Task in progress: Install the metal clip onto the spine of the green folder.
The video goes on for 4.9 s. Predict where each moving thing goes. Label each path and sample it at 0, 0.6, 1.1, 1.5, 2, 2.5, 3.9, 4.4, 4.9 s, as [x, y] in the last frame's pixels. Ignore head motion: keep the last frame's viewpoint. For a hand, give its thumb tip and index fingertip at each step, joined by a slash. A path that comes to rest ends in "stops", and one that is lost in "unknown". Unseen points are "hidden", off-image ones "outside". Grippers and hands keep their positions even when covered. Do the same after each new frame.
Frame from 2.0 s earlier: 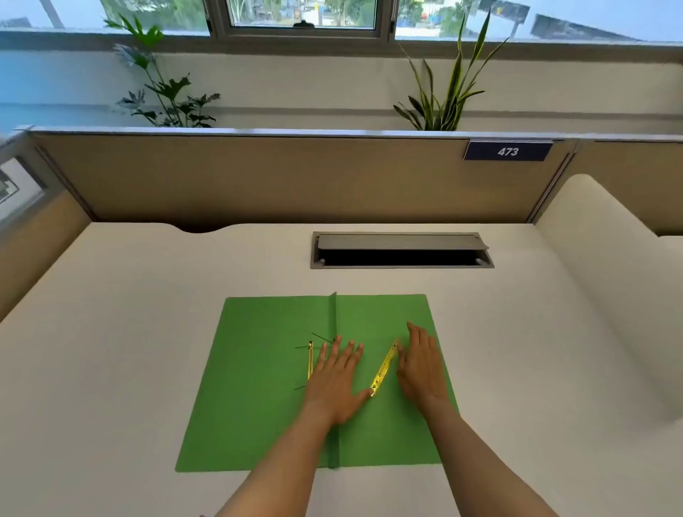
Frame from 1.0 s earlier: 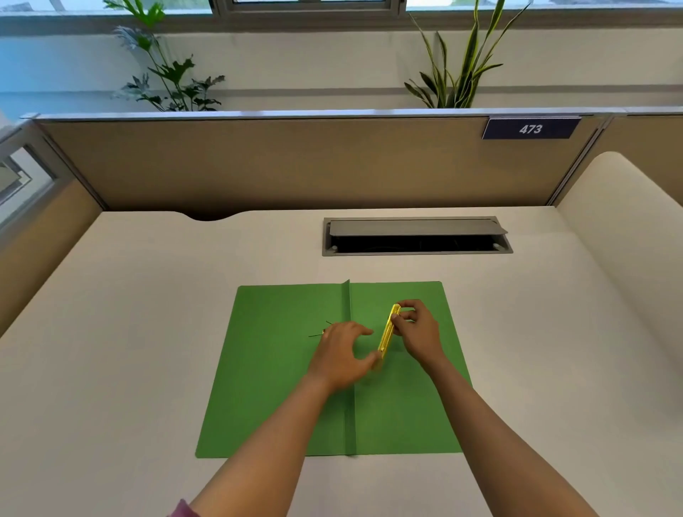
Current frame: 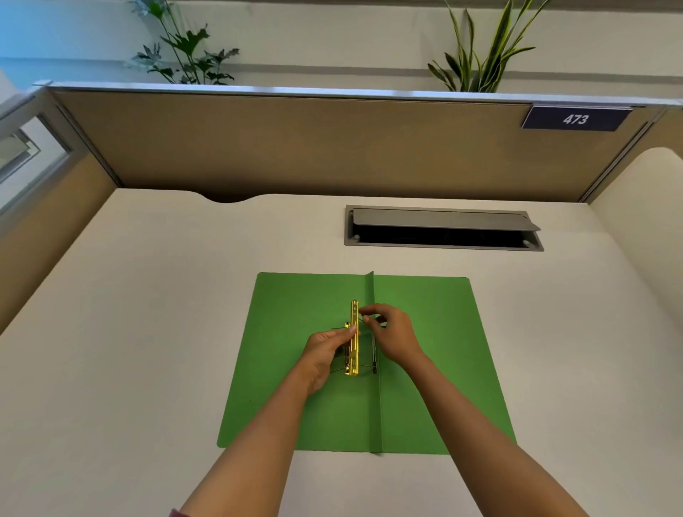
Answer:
gold metal clip bar: [354, 337] [356, 338] [357, 340] [358, 340] [360, 342] [372, 348] stops
left hand: [357, 331]/[360, 339] [360, 331]/[362, 339] [362, 333]/[363, 342] [362, 333]/[364, 343] [363, 335]/[365, 343] [364, 342]/[360, 336] [378, 358]/[377, 347] stops
right hand: [366, 317]/[360, 312] [366, 319]/[363, 322] [371, 322]/[369, 323] [361, 367]/[359, 365] [364, 365]/[361, 362] [391, 366]/[389, 359] [386, 377]/[380, 374] [389, 378]/[381, 376] [376, 423]/[373, 422]

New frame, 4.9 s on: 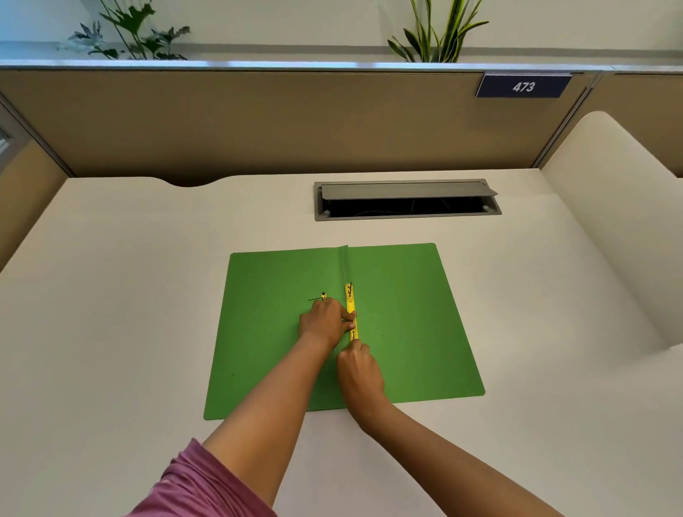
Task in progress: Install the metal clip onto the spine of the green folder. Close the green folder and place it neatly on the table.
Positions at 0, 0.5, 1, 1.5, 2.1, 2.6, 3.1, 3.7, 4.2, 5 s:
left hand: [355, 322]/[352, 317] [354, 321]/[351, 314] [354, 324]/[350, 311] [353, 324]/[348, 302] [353, 324]/[349, 302] [354, 324]/[348, 302] [353, 325]/[348, 301] [354, 323]/[346, 301] [351, 322]/[344, 309] [248, 336]/[218, 348]
right hand: [356, 381]/[353, 379] [367, 367]/[363, 358] [361, 321]/[360, 322] [350, 293]/[349, 289] [351, 289]/[350, 286] [351, 286]/[347, 285] [348, 283]/[357, 277] [376, 314]/[376, 302] [382, 351]/[396, 320] [382, 352]/[395, 321]

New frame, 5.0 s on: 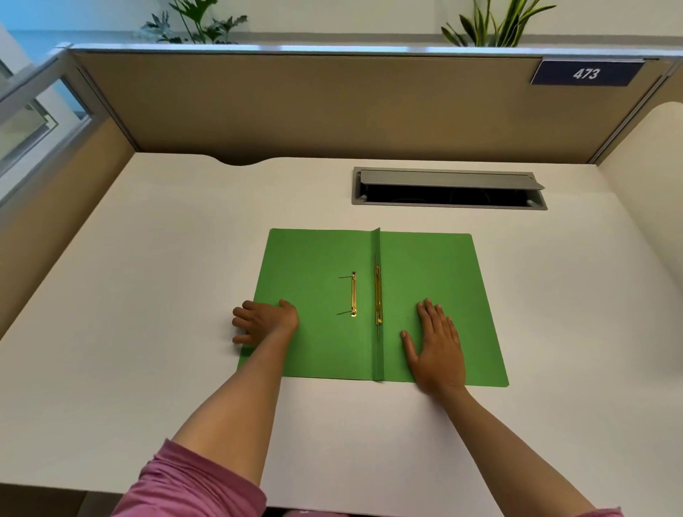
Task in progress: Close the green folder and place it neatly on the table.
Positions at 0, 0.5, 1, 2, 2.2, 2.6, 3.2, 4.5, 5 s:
green paper folder: [372, 303] [372, 304] [373, 301] [418, 292] [434, 287] [440, 299] [429, 312] [430, 308] [416, 294]
left hand: [282, 305]/[254, 312] [260, 292]/[234, 303] [275, 219]/[282, 244] [386, 287]/[388, 269] [398, 310]/[394, 278] [406, 353]/[398, 292] [404, 356]/[397, 302] [399, 323]/[393, 318] [379, 308]/[378, 296]
right hand: [406, 333]/[423, 306] [407, 332]/[423, 305] [407, 332]/[423, 306] [472, 229]/[455, 230] [496, 215]/[474, 222] [487, 257]/[497, 248] [469, 318]/[488, 301] [462, 331]/[478, 309] [471, 305]/[498, 297]

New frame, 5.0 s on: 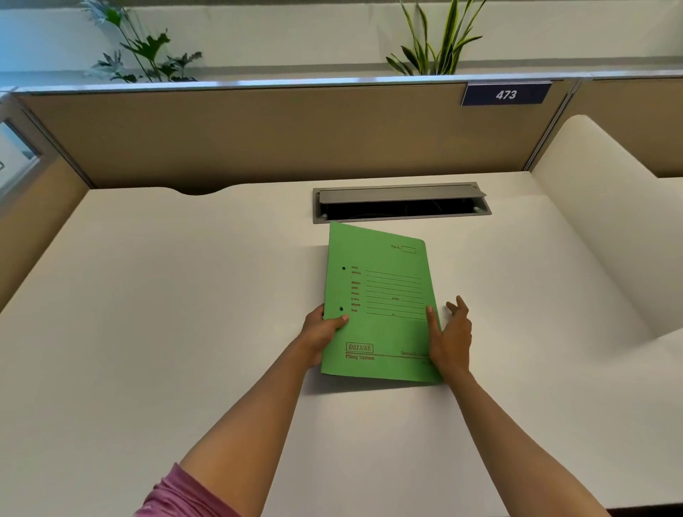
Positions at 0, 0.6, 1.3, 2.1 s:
green paper folder: [381, 304] [301, 266] [245, 256] [238, 242]
left hand: [344, 320]/[343, 309] [264, 291]/[264, 282] [221, 283]/[191, 277] [247, 289]/[211, 263]
right hand: [429, 309]/[454, 298] [349, 298]/[352, 284] [286, 280]/[298, 262] [258, 282]/[274, 260]

